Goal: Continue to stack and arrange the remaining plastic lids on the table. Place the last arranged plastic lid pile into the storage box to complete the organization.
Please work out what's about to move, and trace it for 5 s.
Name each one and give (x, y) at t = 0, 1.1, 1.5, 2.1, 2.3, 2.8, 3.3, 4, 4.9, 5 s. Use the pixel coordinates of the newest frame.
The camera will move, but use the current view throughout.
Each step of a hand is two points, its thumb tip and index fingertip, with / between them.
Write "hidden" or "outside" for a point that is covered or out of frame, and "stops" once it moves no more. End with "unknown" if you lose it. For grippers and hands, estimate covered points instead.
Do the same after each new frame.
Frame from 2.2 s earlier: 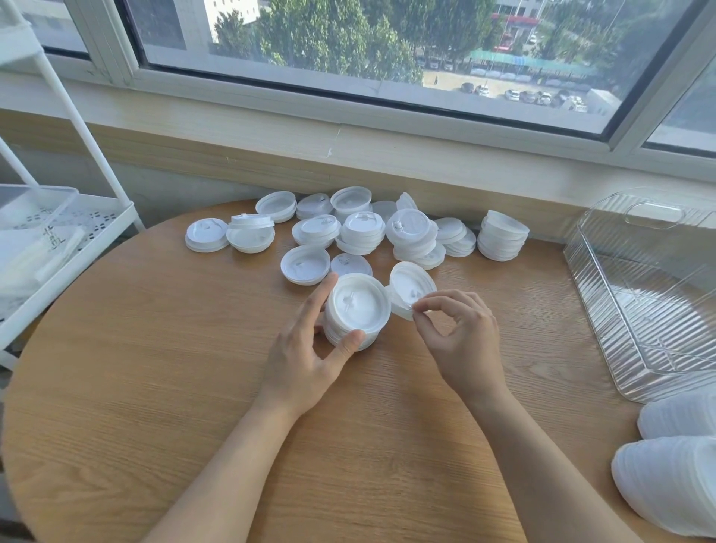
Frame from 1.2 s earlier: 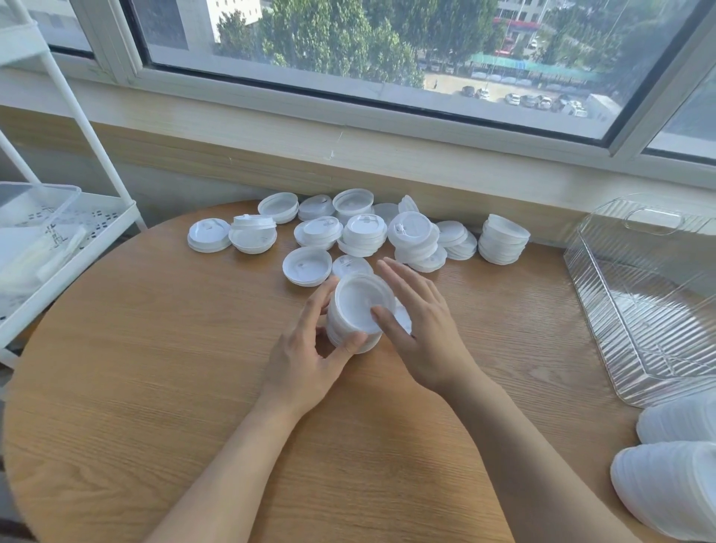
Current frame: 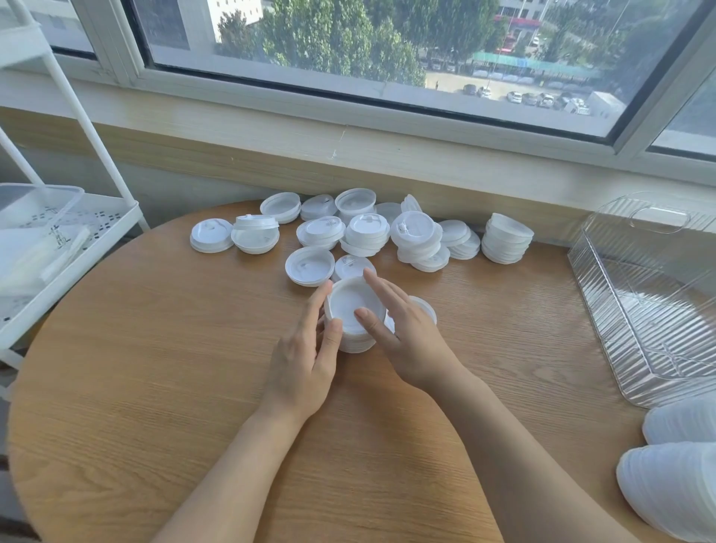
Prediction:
tall stack of white plastic lids: (357, 324) (364, 319) (364, 320) (362, 323) (362, 322) (364, 319) (360, 319) (388, 344) (530, 397) (540, 395)
white plastic lid: (416, 315) (413, 317) (418, 312) (372, 301) (368, 301) (366, 302) (363, 304) (396, 337) (555, 396) (566, 393)
left hand: (337, 317)/(330, 281) (351, 323)/(341, 278) (358, 328)/(341, 277) (355, 325)/(338, 276) (354, 326)/(339, 277) (350, 324)/(341, 277) (348, 319)/(340, 283) (376, 355)/(373, 309) (532, 416)/(530, 364) (542, 410)/(542, 361)
right hand: (359, 309)/(364, 269) (409, 338)/(411, 325) (419, 331)/(420, 329) (385, 326)/(385, 327) (382, 325)/(380, 326) (381, 303)/(384, 269) (376, 307)/(380, 276) (400, 352)/(408, 298) (553, 420)/(583, 370) (567, 418)/(600, 370)

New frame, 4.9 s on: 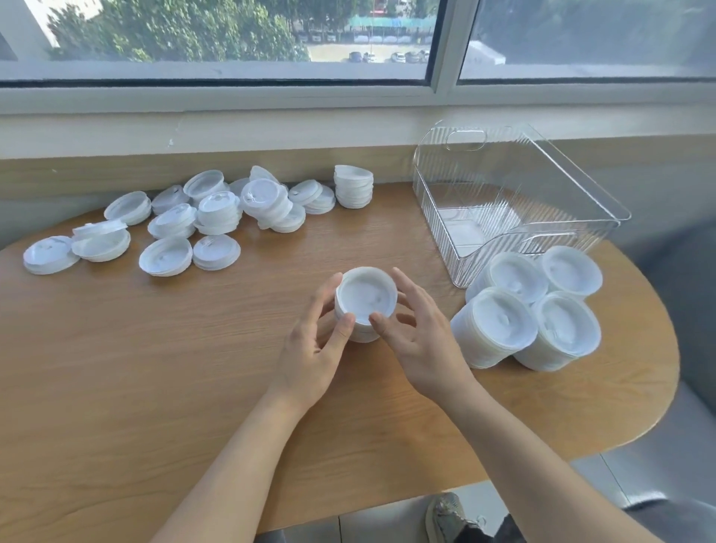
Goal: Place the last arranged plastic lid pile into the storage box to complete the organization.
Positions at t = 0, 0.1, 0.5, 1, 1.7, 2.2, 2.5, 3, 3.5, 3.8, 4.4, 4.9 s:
tall stack of white plastic lids: (366, 306) (374, 301) (403, 282) (416, 284) (429, 294) stops
white plastic lid: (367, 294) (376, 290) (407, 272) (420, 276) (435, 283) stops
short pile of white plastic lids: (50, 255) (50, 255) (50, 255) (50, 255) (50, 255) (50, 255) (50, 255) (50, 255) (68, 245) hidden hidden hidden
white plastic lid: (100, 230) (100, 230) (100, 230) (100, 230) (100, 230) (100, 230) (100, 230) (100, 230) (100, 230) (114, 228) (151, 253) (209, 286)
nested white plastic lids: (103, 246) (103, 246) (103, 246) (103, 246) (103, 246) (103, 246) (103, 246) (103, 246) (103, 246) (128, 253) (158, 275) (209, 316)
loose stack of white plastic lids: (267, 205) (267, 205) (267, 205) (267, 205) (267, 205) (267, 205) (267, 205) (267, 205) (264, 214) (256, 214) (250, 242) (285, 263)
translucent plastic lid: (261, 194) (261, 194) (261, 194) (261, 194) (261, 194) (261, 194) (261, 194) (261, 194) (256, 196) (249, 200) (239, 233) (239, 271)
left hand: (352, 315)/(345, 276) (361, 309)/(355, 271) (391, 290)/(387, 252) (403, 292)/(399, 255) (383, 286)/(374, 244) (247, 284)/(234, 241) (192, 290)/(176, 253) (125, 229)/(101, 209) (88, 212)/(67, 202) (127, 216)/(119, 200) (168, 247)/(163, 222) (226, 283)/(209, 255)
right hand: (371, 314)/(392, 269) (381, 309)/(402, 265) (406, 286)/(434, 255) (409, 277)/(446, 242) (398, 283)/(435, 242) (292, 286)/(313, 242) (248, 283)/(267, 243) (235, 206)/(258, 176) (229, 181)/(254, 162) (221, 192)/(241, 173) (213, 234)/(230, 206) (236, 279)/(251, 238)

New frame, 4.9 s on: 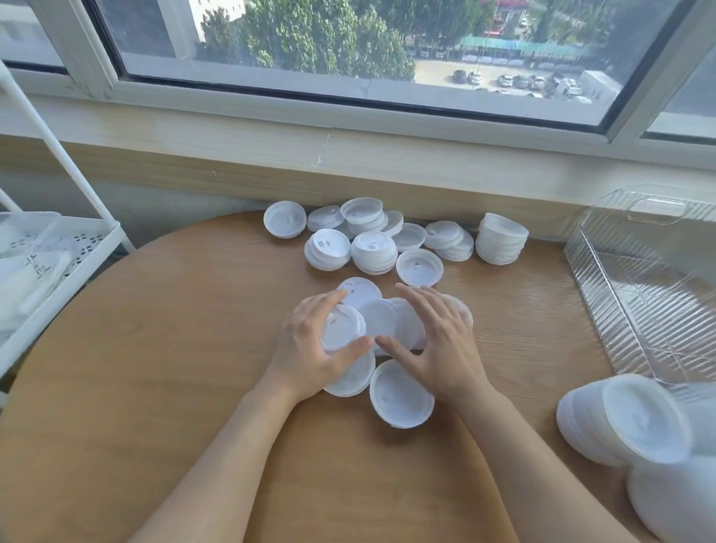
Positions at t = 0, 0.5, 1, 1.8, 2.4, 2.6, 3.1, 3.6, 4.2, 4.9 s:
white plastic lid: (341, 327) (338, 347) (323, 414) (326, 416) (320, 452) (323, 450) (316, 459) (322, 456) (323, 450) hidden
nested white plastic lids: (349, 373) (357, 389) (357, 389) (368, 376) (370, 398) (365, 408) (339, 441) (352, 426) (357, 419) (322, 464)
white plastic lid: (402, 394) (410, 404) (421, 395) (434, 387) stops
loose stack of white plastic lids: (425, 320) (440, 335) stops
left hand: (369, 337)/(348, 294) (363, 373)/(338, 317) (341, 442)/(333, 371) (346, 448)/(310, 402) (332, 499)/(283, 422) (336, 497)/(286, 419) (335, 505)/(281, 419) (337, 506)/(283, 418) (334, 501)/(282, 417) (326, 491)/(296, 416)
right hand: (379, 334)/(398, 287) (396, 408)/(409, 363) (402, 399)/(400, 375) (392, 397)/(390, 398) (394, 420)/(390, 422) (389, 429)/(385, 434) (370, 462)/(365, 464) (381, 447)/(374, 445) (381, 439)/(379, 435) (356, 460)/(357, 410)

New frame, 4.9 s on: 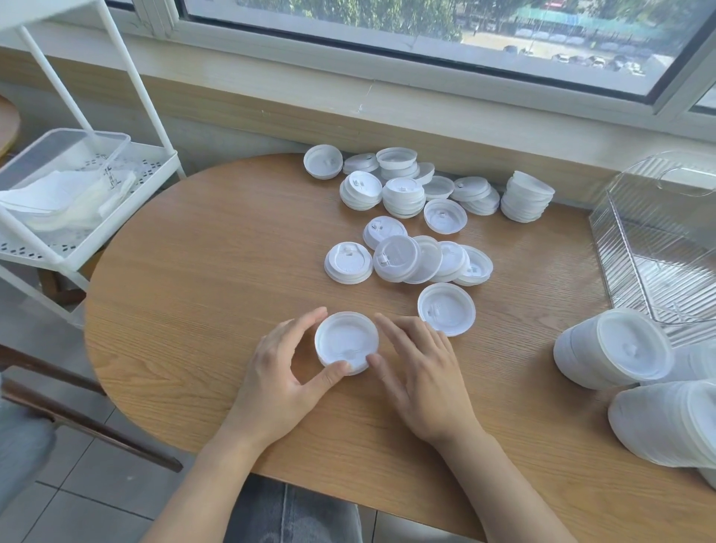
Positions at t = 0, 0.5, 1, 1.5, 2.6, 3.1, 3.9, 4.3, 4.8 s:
white plastic lid: (446, 309) (446, 309) (447, 309) (390, 317) (354, 341) (344, 324) (333, 288) (332, 293) (329, 297)
translucent plastic lid: (396, 257) (396, 257) (396, 257) (396, 257) (396, 257) (396, 257) (395, 256) (391, 256) (394, 282)
left hand: (348, 364)/(326, 312) (351, 366)/(330, 317) (363, 379)/(333, 313) (363, 381)/(333, 315) (356, 366)/(336, 313) (359, 356)/(330, 294) (344, 315)/(318, 266) (346, 321)/(317, 269) (343, 328)/(312, 272)
right hand: (373, 350)/(378, 316) (370, 349)/(374, 318) (431, 337)/(436, 324) (404, 341)/(401, 339) (373, 348)/(374, 312) (366, 330)/(374, 296) (384, 279)/(405, 225) (376, 277)/(404, 224) (380, 309)/(403, 243)

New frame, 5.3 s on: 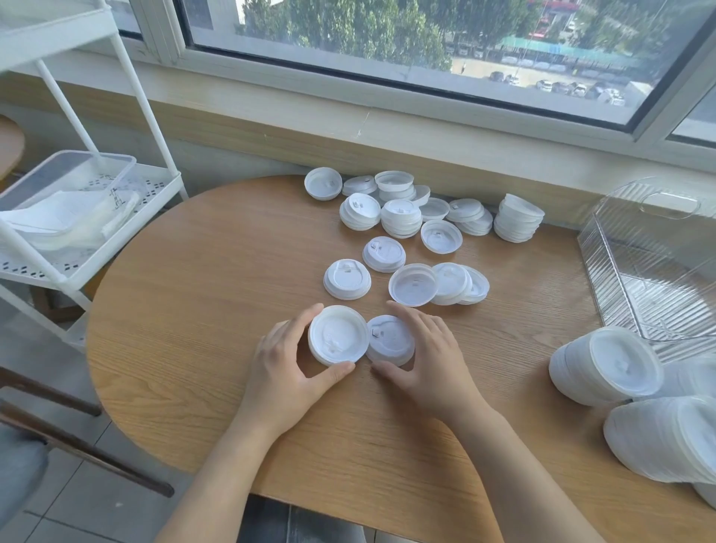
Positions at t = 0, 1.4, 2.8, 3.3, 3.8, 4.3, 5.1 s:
translucent plastic lid: (389, 339) (361, 336) (353, 338) (357, 337) (351, 333) stops
translucent plastic lid: (413, 286) (413, 286) (413, 286) (413, 286) (399, 299) (397, 299) (401, 305)
right hand: (374, 364)/(388, 302) (353, 368)/(376, 320) (352, 357)/(364, 312) (413, 317)/(424, 295) (410, 315)/(423, 299) (374, 327)/(412, 275) (383, 337)/(417, 288)

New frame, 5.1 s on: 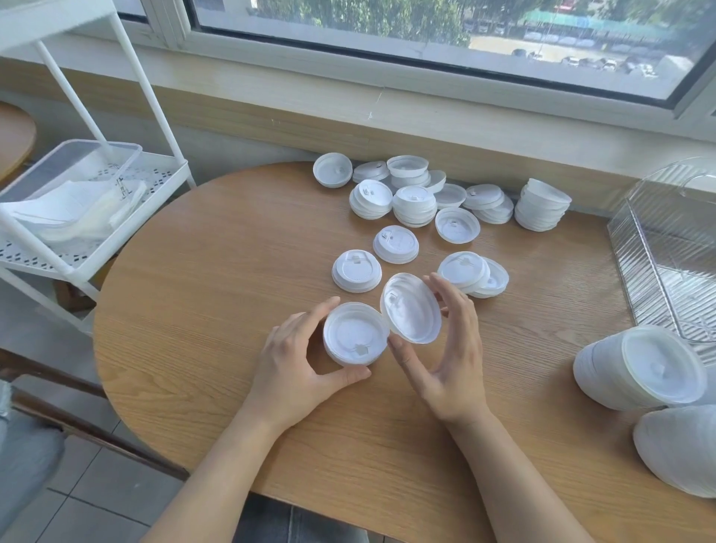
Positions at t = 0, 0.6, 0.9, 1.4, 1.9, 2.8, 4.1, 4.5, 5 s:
short pile of white plastic lids: (357, 271) (357, 271) (357, 271) (357, 271) (357, 271) (355, 274) (384, 317) (365, 323) (361, 322)
translucent plastic lid: (411, 308) (362, 330) (361, 329) (360, 330) (353, 329) (309, 302) (345, 323) hidden hidden
left hand: (370, 372)/(340, 301) (371, 374)/(339, 302) (354, 356)/(339, 303) (355, 355)/(340, 305) (364, 367)/(335, 296) (329, 329)/(281, 284) (367, 363)/(330, 290) (362, 362)/(336, 297) (355, 344)/(343, 298)
right hand: (394, 334)/(430, 281) (361, 352)/(383, 291) (359, 352)/(379, 296) (356, 359)/(373, 301) (375, 328)/(372, 296) (336, 289)/(371, 238) (364, 335)/(411, 280) (345, 347)/(387, 280) (355, 334)/(373, 288)

